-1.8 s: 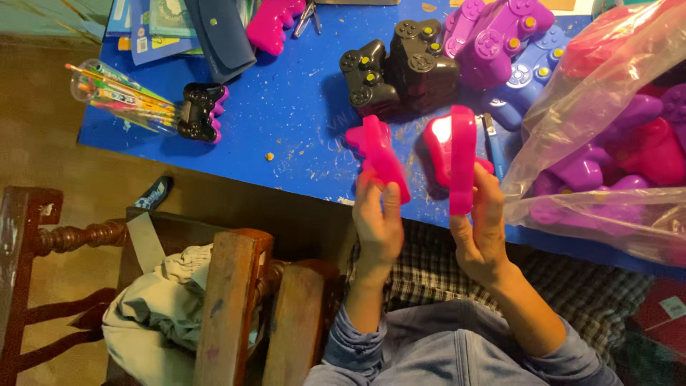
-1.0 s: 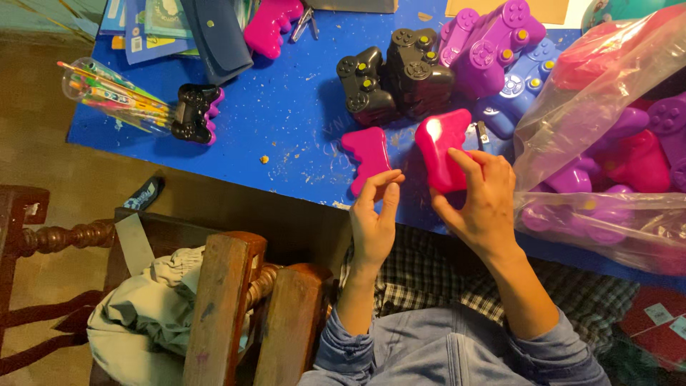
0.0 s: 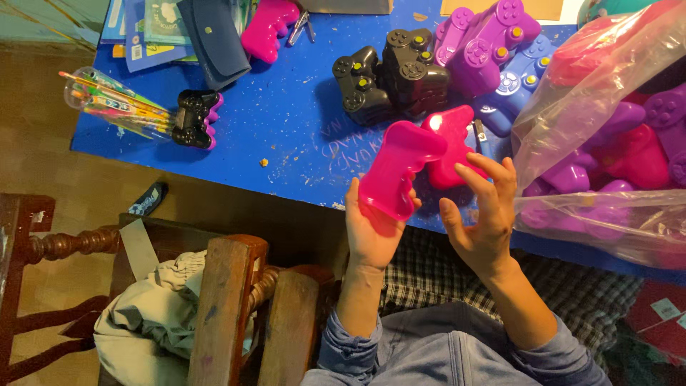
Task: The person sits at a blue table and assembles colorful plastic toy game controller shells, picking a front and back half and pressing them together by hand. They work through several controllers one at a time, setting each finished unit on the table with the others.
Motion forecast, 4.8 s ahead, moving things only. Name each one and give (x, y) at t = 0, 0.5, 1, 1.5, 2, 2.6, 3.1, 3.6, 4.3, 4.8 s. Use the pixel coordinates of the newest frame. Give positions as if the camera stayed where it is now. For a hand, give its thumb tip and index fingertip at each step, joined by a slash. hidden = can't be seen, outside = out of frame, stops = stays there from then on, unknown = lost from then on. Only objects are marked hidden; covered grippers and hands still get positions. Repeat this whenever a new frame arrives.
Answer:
pink controller back shell: (398, 169) (406, 172) (441, 189) (421, 183) (452, 213) (448, 142) (455, 140) stops
pink controller back shell: (268, 28) (268, 28) (268, 28) (268, 28) (268, 28) (268, 28) (268, 28) (268, 28) (271, 45) (432, 155)
black controller front shell: (194, 118) (194, 118) (194, 118) (194, 118) (194, 118) (194, 118) (194, 118) (210, 102) (258, 110) (363, 157)
purple controller shell: (213, 120) (213, 120) (213, 120) (213, 120) (213, 120) (213, 120) (213, 120) (243, 125) (273, 130) (372, 170)
left hand: (352, 180)/(390, 167) (359, 183)/(400, 168) (425, 216)/(436, 177) (428, 228)/(410, 169) (426, 210)/(410, 154) (426, 178)/(400, 145) (362, 107)/(316, 75) (254, 115)/(224, 96) (274, 118)/(258, 86) (363, 176)/(365, 140)
right hand: (441, 198)/(461, 168) (438, 205)/(449, 174) (449, 225)/(445, 170) (475, 254)/(486, 191) (502, 224)/(468, 187) (447, 183)/(456, 152) (387, 168)/(384, 139) (262, 85)/(248, 38) (282, 65)/(275, 26) (467, 191)/(466, 154)

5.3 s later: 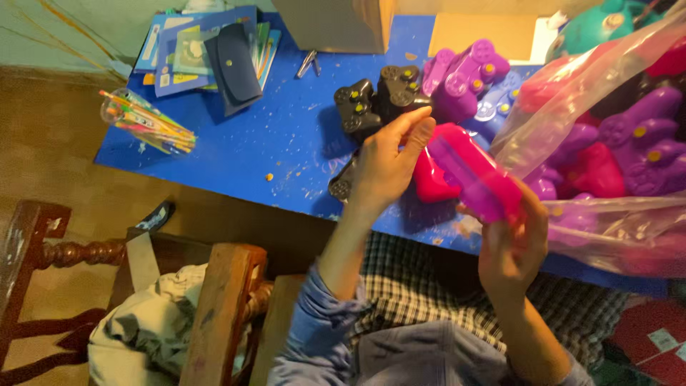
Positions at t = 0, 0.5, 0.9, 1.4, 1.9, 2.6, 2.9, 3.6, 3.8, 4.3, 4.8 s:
pink controller back shell: (480, 164) (449, 204) (422, 212) (421, 217) (428, 226) (412, 219) (418, 220) (443, 231) (452, 225) stops
purple controller front shell with yellow buttons: (465, 178) (429, 201) (405, 210) (406, 214) (411, 222) (395, 214) (401, 215) (426, 226) (430, 223) (425, 223) (424, 221)
blue utility knife: (465, 158) (465, 158) (465, 158) (465, 158) (465, 158) (465, 158) (465, 158) (505, 230) (474, 248) stops
left hand: (427, 131)/(422, 117) (432, 218)/(431, 181) (397, 204)/(407, 183) (400, 227)/(405, 184) (404, 230)/(406, 192) (392, 223)/(396, 191) (401, 222)/(403, 190) (415, 226)/(420, 185) (440, 268)/(413, 187) (448, 261)/(405, 188) (452, 256)/(410, 189)
right hand: (497, 215)/(514, 184) (481, 245)/(473, 203) (427, 250)/(438, 210) (433, 246)/(437, 214) (438, 247)/(437, 224) (462, 202)/(476, 164) (464, 200)/(484, 157) (511, 234)/(488, 194) (468, 269)/(475, 200) (451, 275)/(459, 189) (451, 272)/(461, 194)

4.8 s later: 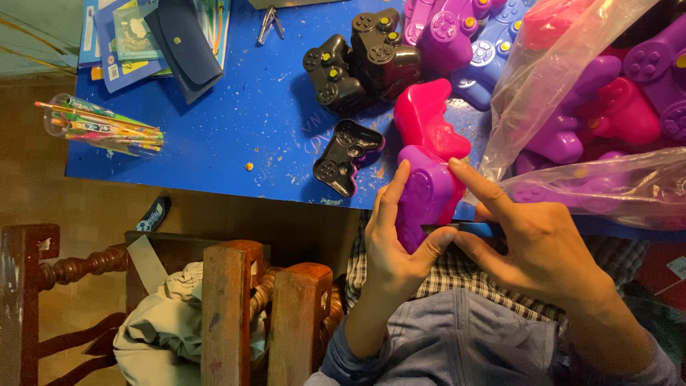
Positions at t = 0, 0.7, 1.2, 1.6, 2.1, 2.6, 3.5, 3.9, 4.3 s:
pink controller back shell: (451, 195) (452, 195) (452, 193) (448, 194) (438, 197) (436, 197) (432, 192) (431, 187) (430, 186)
purple controller front shell with yellow buttons: (422, 196) (424, 196) (425, 195) (420, 195) (413, 194) (412, 195) (405, 192) stops
blue utility knife: (477, 229) (477, 230) (477, 228) (472, 227) (465, 219) (459, 222) (450, 229) stops
left hand: (457, 231)/(404, 162) (456, 241)/(400, 165) (461, 243)/(398, 165) (455, 232)/(399, 162) (449, 218)/(394, 157) (414, 224)/(389, 157) (413, 216)/(376, 166) (432, 224)/(372, 170) (431, 219)/(372, 168)
right hand: (458, 244)/(461, 160) (456, 247)/(463, 159) (455, 248)/(459, 155) (453, 245)/(456, 161) (445, 231)/(440, 160) (474, 221)/(456, 180) (449, 239)/(447, 186) (449, 238)/(445, 185) (445, 235)/(442, 182)

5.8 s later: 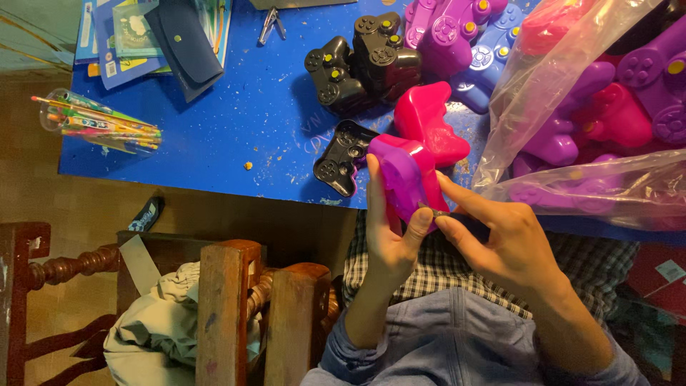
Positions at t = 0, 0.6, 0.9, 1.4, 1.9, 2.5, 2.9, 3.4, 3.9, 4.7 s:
pink controller back shell: (426, 178) (419, 179) (413, 189) (416, 188) (421, 190) (420, 192) (425, 193) (434, 191) (435, 194) (414, 192)
purple controller front shell with yellow buttons: (400, 181) (392, 182) (392, 187) (397, 190) (400, 192) (398, 194) (404, 193) (410, 193) (410, 195) (386, 184)
blue utility knife: (447, 216) (443, 212) (461, 215) (444, 217) (444, 220) (443, 220) (449, 220) (450, 222) (450, 222) (458, 222)
left hand: (426, 210)/(372, 159) (418, 207)/(368, 160) (403, 202)/(379, 156) (430, 216)/(380, 158) (432, 217)/(384, 157) (432, 218)/(384, 160) (438, 223)/(393, 155) (441, 224)/(400, 155) (440, 225)/(402, 159) (399, 195)/(393, 157)
right hand: (442, 227)/(439, 174) (437, 222)/(435, 176) (445, 216)/(433, 184) (449, 229)/(433, 197) (449, 231)/(436, 203) (449, 231)/(436, 203) (453, 230)/(439, 205) (461, 233)/(447, 206) (460, 235)/(446, 209) (417, 244)/(432, 178)

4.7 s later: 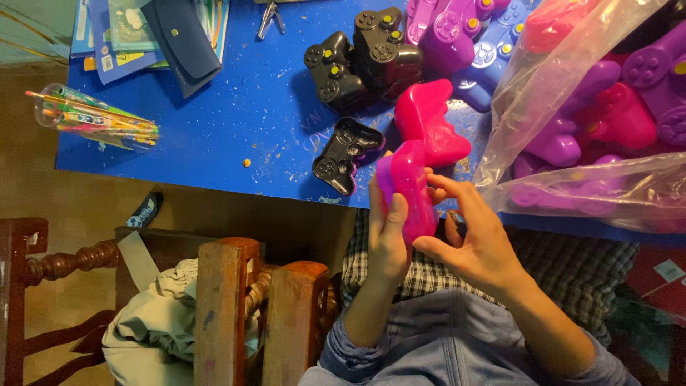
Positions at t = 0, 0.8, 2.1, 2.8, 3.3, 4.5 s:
pink controller back shell: (414, 191) (483, 171) (519, 148) (480, 136) (432, 118) (435, 120)
purple controller front shell with yellow buttons: (386, 182) (392, 189) (354, 188) (381, 184) (366, 187) (409, 197)
blue utility knife: (458, 222) (484, 260) (504, 238) (512, 191) (468, 130) (490, 184)
left hand: (399, 194)/(393, 156) (353, 182)/(405, 158) (350, 199)/(337, 159) (381, 193)/(369, 155) (357, 194)/(362, 161) (381, 199)/(404, 163)
right hand: (417, 243)/(433, 177) (541, 176)/(465, 173) (573, 178)/(503, 167) (536, 169)/(487, 116) (416, 163)/(454, 91) (461, 176)/(447, 145)

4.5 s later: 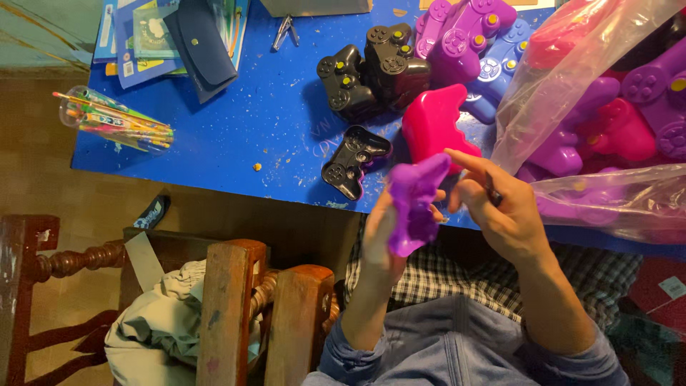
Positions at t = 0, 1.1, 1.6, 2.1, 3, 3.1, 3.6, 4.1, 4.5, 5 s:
purple controller front shell with yellow buttons: (414, 204) (418, 199) (441, 216) (434, 195) (471, 27) stops
black controller front shell: (354, 162) (354, 162) (354, 162) (354, 162) (354, 162) (354, 162) (361, 157) (361, 179) (402, 191) (431, 191)
blue utility knife: (493, 193) (497, 206) (515, 195) (516, 203) (511, 73) (508, 73) (470, 208) (468, 204) (466, 200) (483, 212)
left hand: (387, 204)/(410, 171) (417, 217)/(359, 170) (433, 232)/(390, 171) (377, 202)/(381, 155) (362, 189)/(369, 172) (354, 190)/(359, 174) (378, 173)/(341, 145) (358, 193)/(377, 167) (392, 207)/(417, 178) (433, 223)/(412, 180)
right hand: (465, 184)/(452, 154) (475, 197)/(455, 178) (478, 198)/(471, 156) (474, 226)/(460, 187) (486, 70)/(508, 30) (486, 69)/(506, 27) (438, 190)/(430, 174) (422, 202)/(415, 172) (445, 194)/(430, 174) (441, 217)/(471, 153)

